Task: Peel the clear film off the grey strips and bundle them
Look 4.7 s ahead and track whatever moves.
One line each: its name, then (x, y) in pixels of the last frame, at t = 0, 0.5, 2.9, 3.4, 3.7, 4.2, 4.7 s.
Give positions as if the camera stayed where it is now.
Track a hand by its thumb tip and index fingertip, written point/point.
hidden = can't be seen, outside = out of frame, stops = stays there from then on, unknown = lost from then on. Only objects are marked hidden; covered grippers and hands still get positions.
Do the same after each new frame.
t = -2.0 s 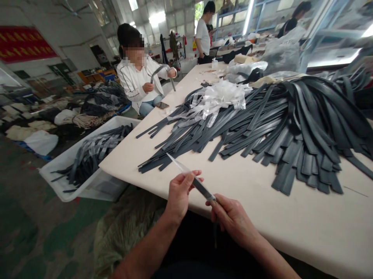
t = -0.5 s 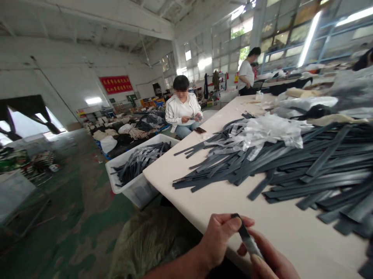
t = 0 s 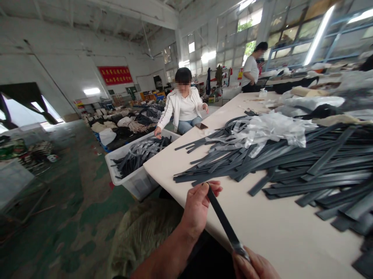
grey strip: (233, 239) (206, 215) hidden hidden hidden hidden hidden
clear film sleeve: (240, 250) (211, 223) hidden hidden hidden hidden hidden
clear film sleeve: hidden hidden hidden hidden (231, 144) (239, 152) (266, 187)
left hand: (208, 184)/(217, 188) (182, 173)/(189, 177) unknown

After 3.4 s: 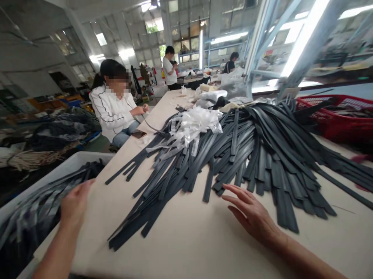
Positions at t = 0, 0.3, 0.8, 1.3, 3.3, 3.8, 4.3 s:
clear film sleeve: hidden (173, 149) (182, 156) (215, 196) (161, 184) (176, 200) (160, 204)
small bunch of grey strips: hidden hidden hidden hidden hidden (257, 173) (254, 187)
right hand: (230, 204)/(222, 198) (234, 201)/(224, 196) (229, 204)/(222, 197) (220, 202)/(211, 210) unknown

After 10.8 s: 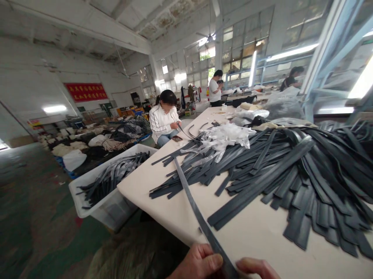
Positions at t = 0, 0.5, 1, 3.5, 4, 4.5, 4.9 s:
clear film sleeve: (199, 217) (206, 228) (186, 241) hidden hidden hidden hidden
grey strip: (204, 225) (210, 235) (186, 248) hidden hidden hidden hidden
grey strip: hidden hidden hidden hidden hidden (280, 194) (264, 189)
left hand: (221, 257)/(230, 272) (182, 199)/(196, 205) (186, 188)/(190, 186) unknown

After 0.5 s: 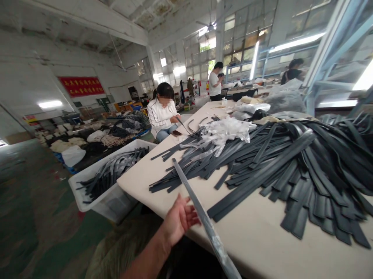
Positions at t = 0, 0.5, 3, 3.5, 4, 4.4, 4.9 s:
clear film sleeve: (205, 221) (185, 234) hidden hidden hidden hidden hidden
grey strip: (209, 227) (186, 240) hidden hidden hidden hidden hidden
grey strip: hidden hidden hidden hidden (279, 188) (263, 183) (257, 186)
left hand: (181, 193)/(196, 198) (186, 182)/(189, 180) unknown

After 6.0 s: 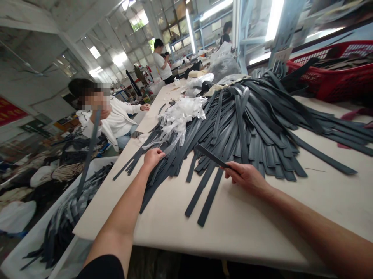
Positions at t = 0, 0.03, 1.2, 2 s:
grey strip: (219, 161) (220, 161) (210, 192) (246, 245)
clear film sleeve: (169, 146) (170, 145) (209, 182) (200, 177)
left hand: (166, 154)/(163, 155) (166, 153)/(163, 155) (219, 217)/(219, 222) (206, 202)/(206, 200)
right hand: (225, 170)/(225, 174) (225, 169)/(225, 174) (220, 207)/(219, 208) (258, 257)/(253, 258)

